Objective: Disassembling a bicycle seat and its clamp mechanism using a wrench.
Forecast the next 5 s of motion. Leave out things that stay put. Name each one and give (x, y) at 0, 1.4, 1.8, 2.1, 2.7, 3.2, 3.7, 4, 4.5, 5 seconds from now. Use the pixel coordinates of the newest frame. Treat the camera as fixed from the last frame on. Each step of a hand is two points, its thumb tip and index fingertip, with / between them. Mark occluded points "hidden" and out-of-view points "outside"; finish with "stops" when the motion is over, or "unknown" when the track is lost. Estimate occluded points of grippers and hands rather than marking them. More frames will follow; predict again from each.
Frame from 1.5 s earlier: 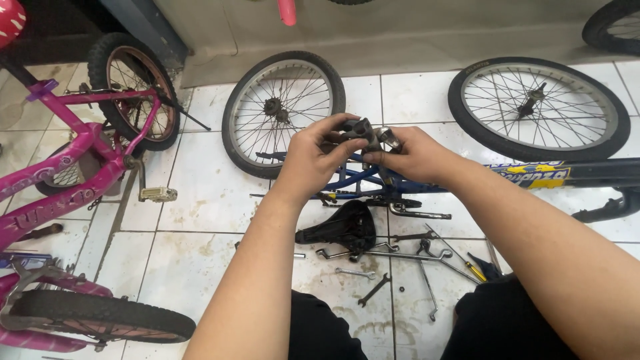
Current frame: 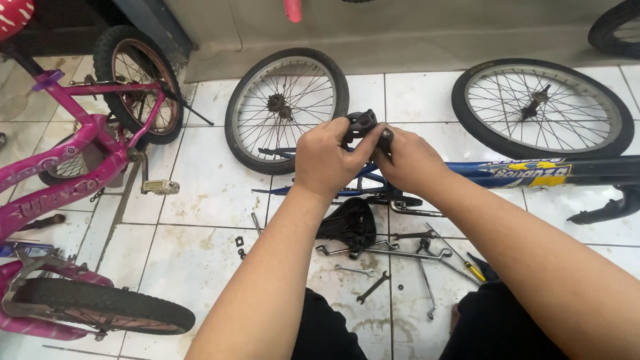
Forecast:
offset ring wrench: (386, 143) (393, 143) (394, 142) (401, 144) (449, 192) (449, 204) (387, 198) (393, 182) (393, 185) (391, 187)
blue bicycle frame with seat post: (480, 173) (485, 167) (485, 166) (488, 171) (492, 170) (507, 175) (484, 181) stops
left hand: (381, 130)/(353, 142) (382, 126)/(382, 110) (382, 129)/(381, 110) (389, 154)/(376, 108) (391, 144)/(382, 137) (392, 156)/(384, 150) (391, 155)/(378, 143) (383, 156)/(383, 148) (379, 160)/(382, 153) (379, 166)/(381, 148)
right hand: (377, 146)/(379, 151) (368, 149)/(377, 151) (367, 150)/(376, 152) (372, 153)/(379, 151) (422, 187)/(428, 191) (422, 198)/(417, 192) (377, 192)/(373, 185) (379, 169)/(375, 164) (378, 174)/(376, 171) (375, 180)/(374, 181)

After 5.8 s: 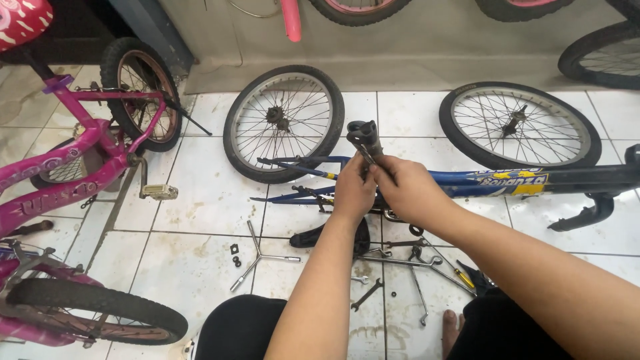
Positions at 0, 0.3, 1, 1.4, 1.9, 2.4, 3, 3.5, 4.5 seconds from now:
offset ring wrench: (385, 180) (386, 180) (398, 136) (385, 133) (382, 128) (384, 127) (396, 142) (373, 157) (373, 153)
blue bicycle frame with seat post: (468, 183) (469, 183) (474, 183) (471, 182) (473, 183) (493, 178) (489, 180) (467, 182) (468, 180)
right hand: (374, 171)/(371, 171) (373, 175)/(370, 176) (370, 141)/(375, 121) (364, 139)/(363, 118) (354, 144)/(353, 123) (354, 149)/(353, 124) (393, 149)/(388, 139) (373, 148)/(362, 157) (372, 145)/(355, 155)

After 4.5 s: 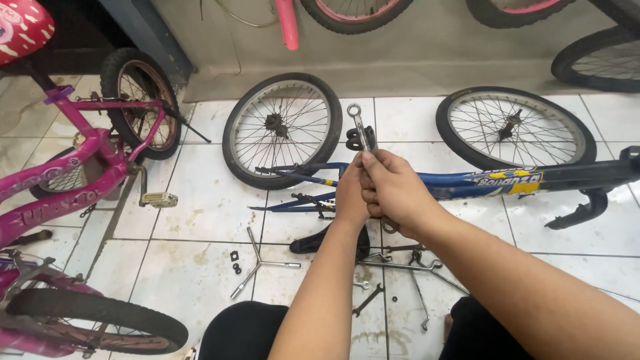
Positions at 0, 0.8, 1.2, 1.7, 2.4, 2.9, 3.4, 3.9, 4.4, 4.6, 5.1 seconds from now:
offset ring wrench: (370, 160) (378, 139) (375, 142) (402, 152) (394, 164) (387, 162) stops
blue bicycle frame with seat post: (464, 184) (472, 184) (483, 182) (489, 183) (481, 183) (459, 175) (446, 173) stops
left hand: (383, 174)/(375, 157) (377, 168)/(374, 154) (377, 169)/(375, 157) (382, 180)/(373, 157) (368, 148)/(367, 124) (352, 141)/(359, 122) (343, 178)/(348, 159) (361, 172)/(361, 165) (360, 169)/(361, 161) stops
right hand: (369, 152)/(353, 163) (352, 154)/(358, 132) (352, 158)/(354, 134) (381, 176)/(380, 152) (366, 185)/(366, 164) (364, 180)/(361, 164) (364, 179)/(364, 165) (366, 180)/(366, 168) stops

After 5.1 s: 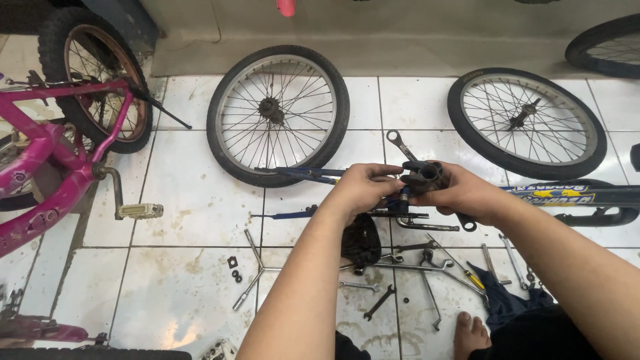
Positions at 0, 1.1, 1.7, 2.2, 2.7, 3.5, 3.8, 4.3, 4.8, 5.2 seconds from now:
offset ring wrench: (432, 182) (435, 182) (464, 177) (466, 236) (450, 223) (457, 221) (455, 243) (463, 247) (437, 241) (453, 227)
blue bicycle frame with seat post: (510, 195) (515, 195) (481, 213) (540, 233) (537, 232) (554, 223) (530, 222) (534, 219) (534, 222) (526, 219)
left hand: (401, 186)/(400, 171) (409, 205)/(394, 173) (435, 197)/(452, 154) (462, 188)/(458, 166) (466, 187)/(456, 163) (458, 185)/(449, 155) (459, 186)/(452, 155) (459, 186)/(452, 157) stops
right hand: (409, 199)/(413, 187) (410, 199)/(409, 184) (456, 178)/(445, 185) (467, 234)/(454, 233) (444, 222)/(434, 216) (455, 220)/(452, 214) (449, 249)/(440, 248) (458, 259)/(428, 246) (442, 254)/(429, 248) (467, 239)/(450, 230)

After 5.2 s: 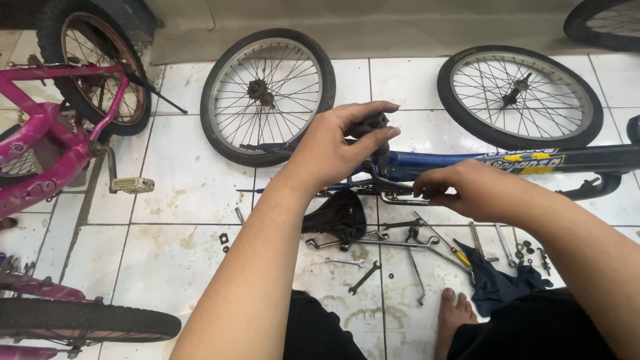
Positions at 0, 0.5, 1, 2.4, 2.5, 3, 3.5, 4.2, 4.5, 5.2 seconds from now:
offset ring wrench: (418, 190) (424, 183) (421, 179) (428, 177) (429, 179) (433, 126) (401, 119) (399, 122) (397, 122) (397, 128)
blue bicycle frame with seat post: (460, 162) (489, 162) (482, 160) (483, 157) (481, 156) (448, 158) (403, 151) (398, 153) (405, 155) (416, 156)
left hand: (396, 132)/(399, 110) (397, 133)/(396, 109) (397, 131)/(395, 106) (398, 127)/(397, 104) (396, 127)/(398, 109) (391, 125)/(398, 99) (377, 127)/(393, 97) (376, 129)/(393, 99) (376, 130)/(390, 104) (385, 140)/(389, 110)
right hand: (431, 201)/(416, 193) (434, 185)/(420, 178) (420, 183)/(412, 174) (423, 180)/(414, 179) (426, 183)/(419, 184) (434, 137)/(430, 131) (418, 128)/(411, 128) (422, 129)/(421, 135) (416, 125)/(419, 132) (395, 143)/(395, 146)

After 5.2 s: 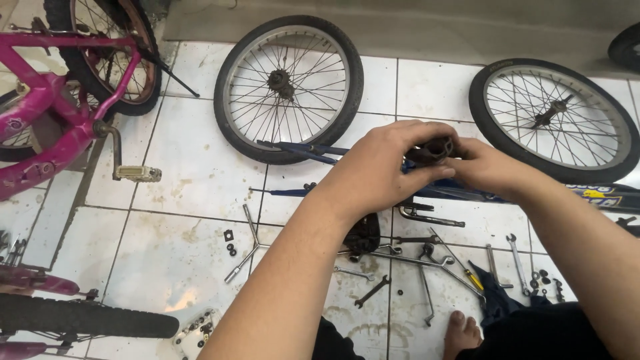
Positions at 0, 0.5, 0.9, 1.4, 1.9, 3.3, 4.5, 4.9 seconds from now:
offset ring wrench: (460, 155) (492, 171) (487, 221) (415, 261) (425, 267) stops
blue bicycle frame with seat post: (485, 194) (494, 191) (527, 191) (541, 207) (555, 214) (573, 214) (513, 194) (507, 189)
left hand: (450, 171)/(457, 134) (453, 166)/(459, 138) (450, 157)/(457, 130) (451, 155)/(458, 128) (448, 155)/(465, 100) (441, 154)/(436, 109) (306, 189)/(301, 182) (312, 177)/(306, 178)
right hand: (436, 162)/(435, 164) (448, 170)/(456, 178) (471, 223)/(472, 225) (422, 264)/(414, 260) (415, 281)/(406, 269) (467, 199)/(470, 148) (407, 185)/(409, 172) (408, 183)/(409, 169)

